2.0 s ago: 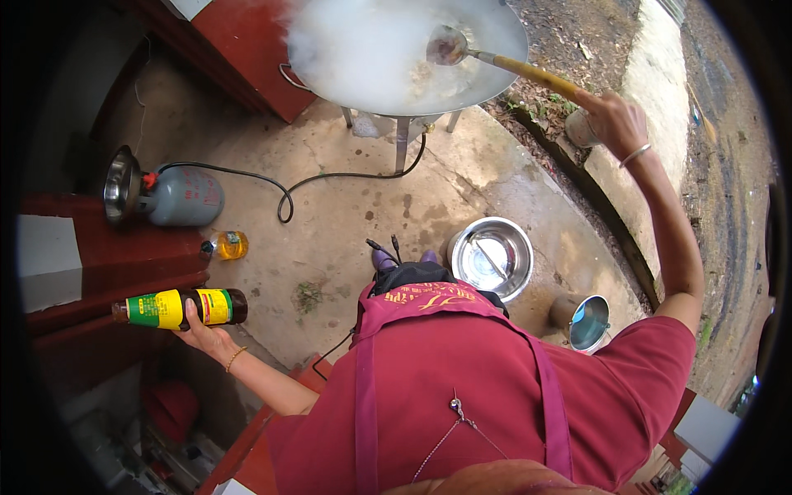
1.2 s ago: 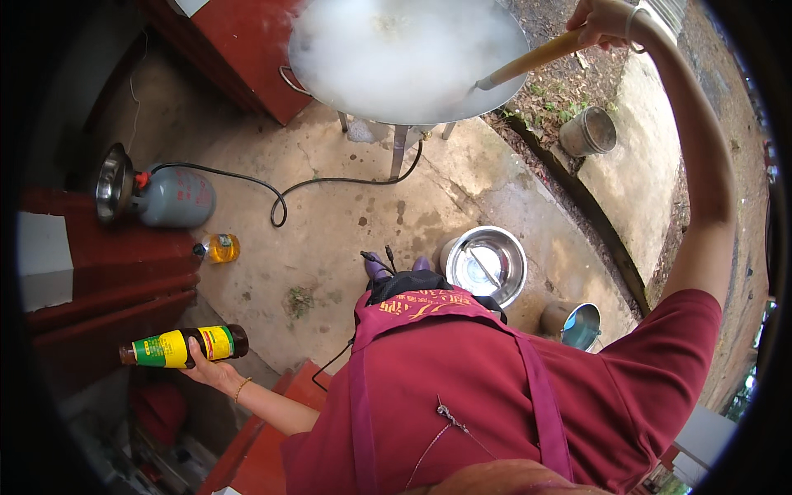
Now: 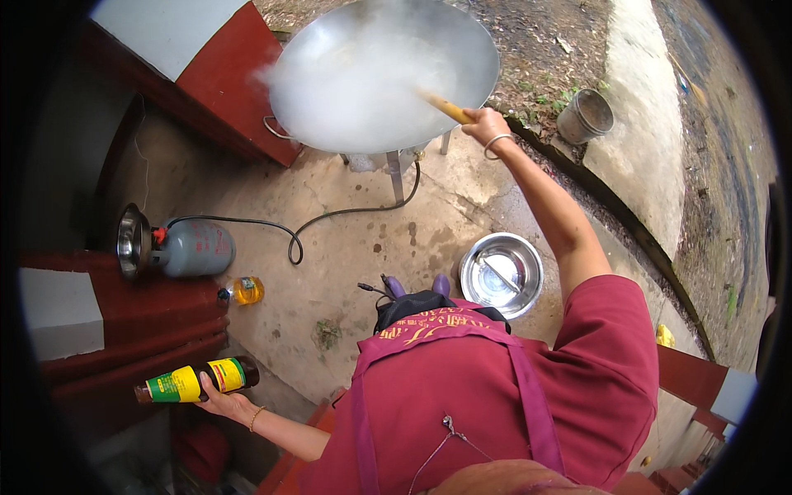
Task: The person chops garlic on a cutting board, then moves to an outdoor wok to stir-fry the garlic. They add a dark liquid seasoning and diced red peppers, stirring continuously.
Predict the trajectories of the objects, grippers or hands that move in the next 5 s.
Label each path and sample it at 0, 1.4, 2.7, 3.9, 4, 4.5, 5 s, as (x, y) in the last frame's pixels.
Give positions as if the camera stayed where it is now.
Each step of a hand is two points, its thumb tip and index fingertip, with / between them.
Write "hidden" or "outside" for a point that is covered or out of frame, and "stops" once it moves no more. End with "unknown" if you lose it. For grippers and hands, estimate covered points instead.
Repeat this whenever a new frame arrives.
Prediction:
metal spatula with long wooden handle: (441, 105) (431, 82) (415, 108) (405, 105) (410, 106) (409, 73) (404, 34)
left hand: (202, 376)/(186, 376) (210, 378)/(194, 382) (209, 382)/(194, 389) (207, 385)/(193, 392) (208, 385)/(194, 392) (210, 383)/(197, 387) (213, 383)/(202, 387)
right hand: (467, 129)/(464, 112) (482, 45)/(468, 38) (461, 108)/(455, 103) (434, 128)/(431, 114) (434, 124)/(429, 112) (447, 66)/(440, 57) outside

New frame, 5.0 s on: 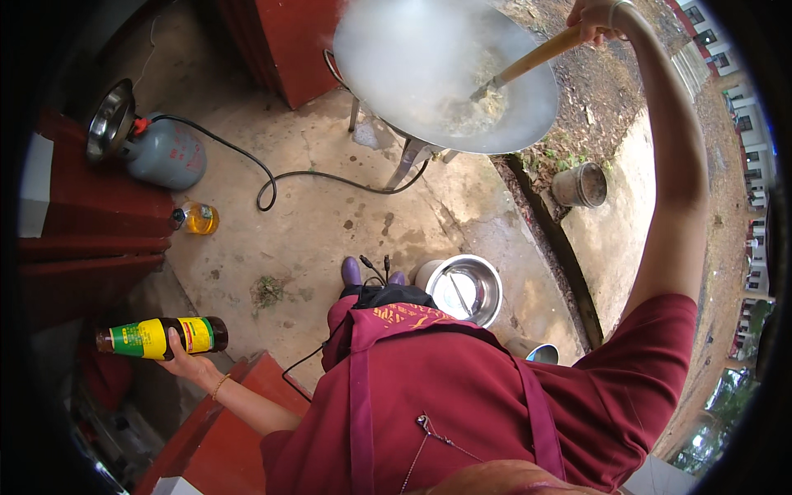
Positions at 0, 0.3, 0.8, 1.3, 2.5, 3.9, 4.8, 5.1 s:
metal spatula with long wooden handle: (520, 67) (523, 48) (505, 119) (504, 118) (574, 118) (589, 96) (425, 95) (409, 86)
left hand: (169, 331)/(151, 330) (170, 329)/(151, 328) (165, 326)/(144, 324) (165, 321)/(141, 318) (167, 326)/(146, 326) (171, 324)/(152, 322) (171, 332)/(153, 333) (172, 334)/(155, 335)
right hand: (588, 37)/(578, 29) (589, 46)/(574, 32) (541, 167)/(541, 151) (531, 181)/(511, 178) (624, 127)/(620, 127) (668, 103)/(650, 79) (485, 100)/(477, 96) (438, 106)/(441, 108)

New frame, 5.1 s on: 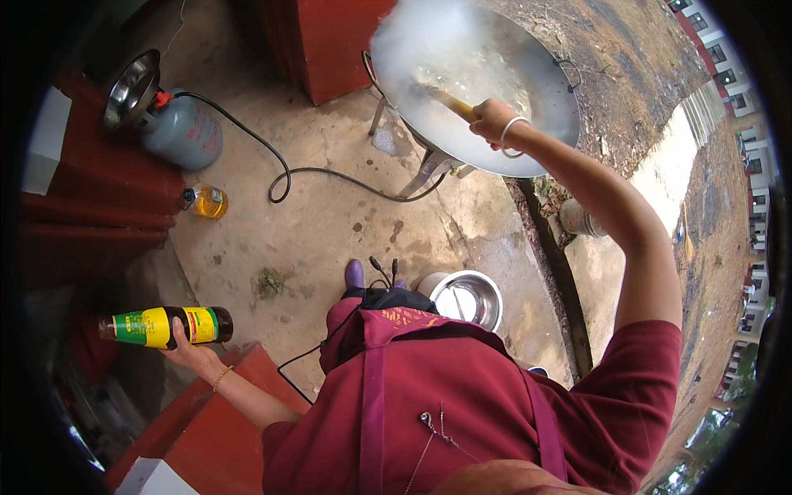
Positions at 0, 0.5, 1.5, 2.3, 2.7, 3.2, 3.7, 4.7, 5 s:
dark sauce bottle with yellow-green label: (166, 327) (164, 332) (162, 333) (164, 304) (237, 443) outside outside outside hidden
metal spatula with long wooden handle: (448, 100) (459, 78) (509, 91) (513, 157) hidden hidden hidden (509, 138) (509, 138)
left hand: (175, 322)/(156, 320) (172, 323)/(156, 325) (169, 326)/(150, 326) (189, 306)/(160, 299) (275, 437)/(223, 433) outside outside outside outside
right hand: (474, 123)/(476, 126) (504, 86)/(501, 91) (532, 121)/(525, 122) (532, 201)/(519, 198) (430, 180)/(411, 192) (310, 235)/(306, 252) (300, 310)/(299, 321) (329, 344)/(324, 350) (345, 345)/(342, 350)

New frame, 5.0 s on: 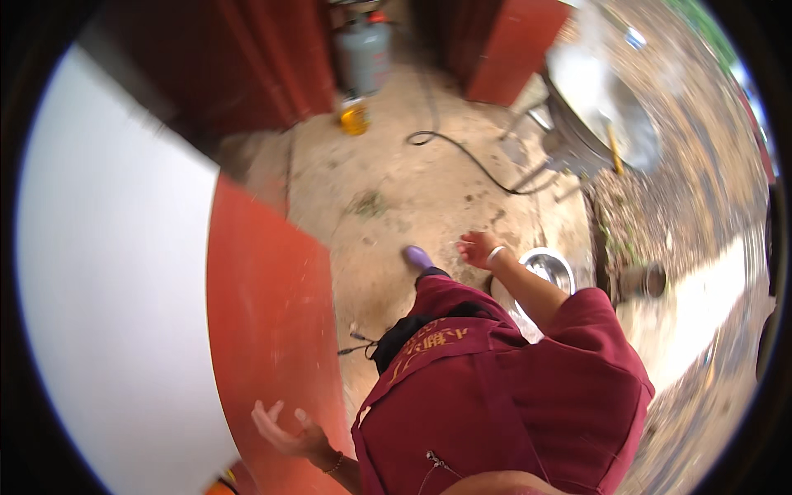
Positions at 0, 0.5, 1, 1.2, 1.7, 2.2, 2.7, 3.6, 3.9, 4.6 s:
left hand: (292, 410)/(256, 407) (302, 118)/(283, 106) (261, 151)/(253, 163) (213, 157)/(205, 168) (200, 238)/(204, 242) (156, 279)/(158, 280) (122, 340)/(127, 345) (73, 340)/(73, 342) (86, 345)/(87, 347) (73, 319)/(74, 321)
right hand: (471, 230)/(464, 236) (448, 143)/(447, 146) (331, 86)/(327, 85) (323, 93)/(326, 93) (204, 119)/(206, 117) (124, 183)/(126, 184) (89, 214)/(90, 213) (47, 248)/(47, 244) (44, 243)/(44, 240) (53, 212)/(53, 210)

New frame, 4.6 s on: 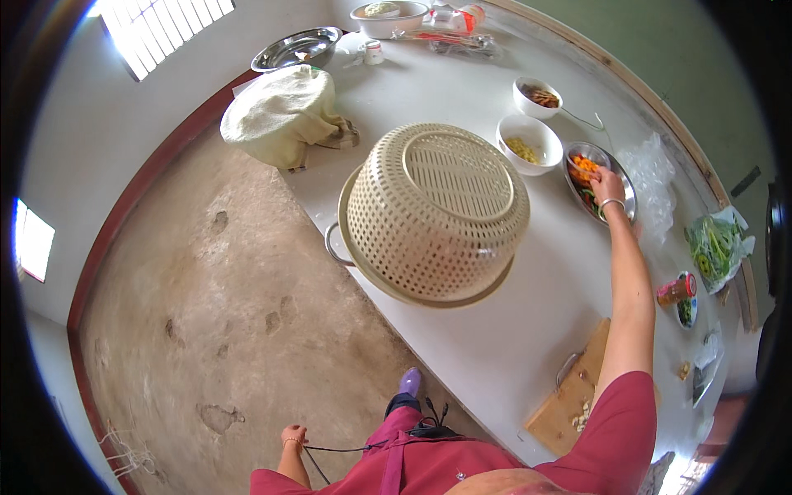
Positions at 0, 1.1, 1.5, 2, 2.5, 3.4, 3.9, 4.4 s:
clear plastic tub for diced peppers: (585, 166) outside hidden hidden hidden hidden hidden hidden
left hand: (303, 429)/(299, 426) (452, 440)/(449, 431) outside unknown

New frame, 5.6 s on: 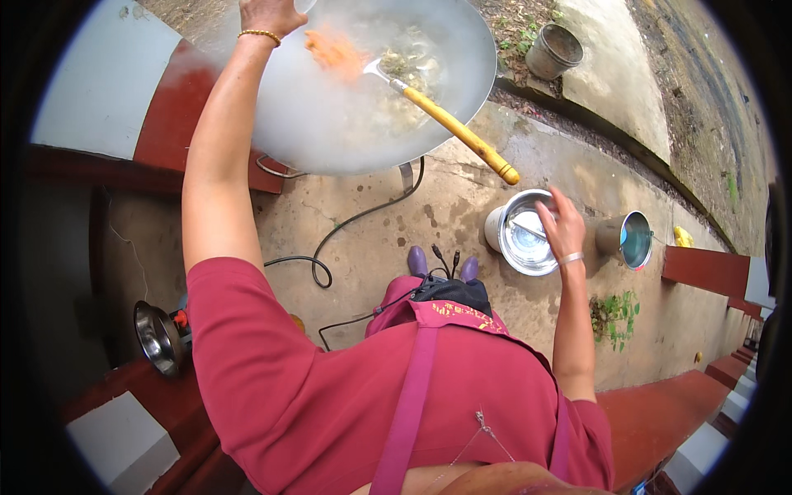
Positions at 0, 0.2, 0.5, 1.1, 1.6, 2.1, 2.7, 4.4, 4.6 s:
metal spatula with long wooden handle: (439, 115) (441, 113) (467, 96) (426, 78) (453, 80) (506, 65) (443, 59) (437, 78) (456, 86)
clear plastic tub for diced peppers: (295, 6) (238, 2) (205, 265) (351, 426) (215, 240) (273, 79) (331, 383) (359, 422) (365, 425)
left hand: (308, 10)/outside (265, 6)/outside (197, 252)/(197, 252) (355, 450)/(341, 425) (205, 297)/(189, 237) (295, 65)/(247, 82) (325, 386)/(320, 385) (351, 433)/(350, 424) (355, 435)/(355, 427)
right hand: (540, 209)/(552, 191) (491, 157)/(500, 157) (524, 130)/(524, 140) (499, 71)/(491, 71) (535, 73)/(524, 70) (587, 90)/(575, 76) (512, 44)/(500, 46) (487, 93)/(481, 98) (516, 101)/(510, 106)

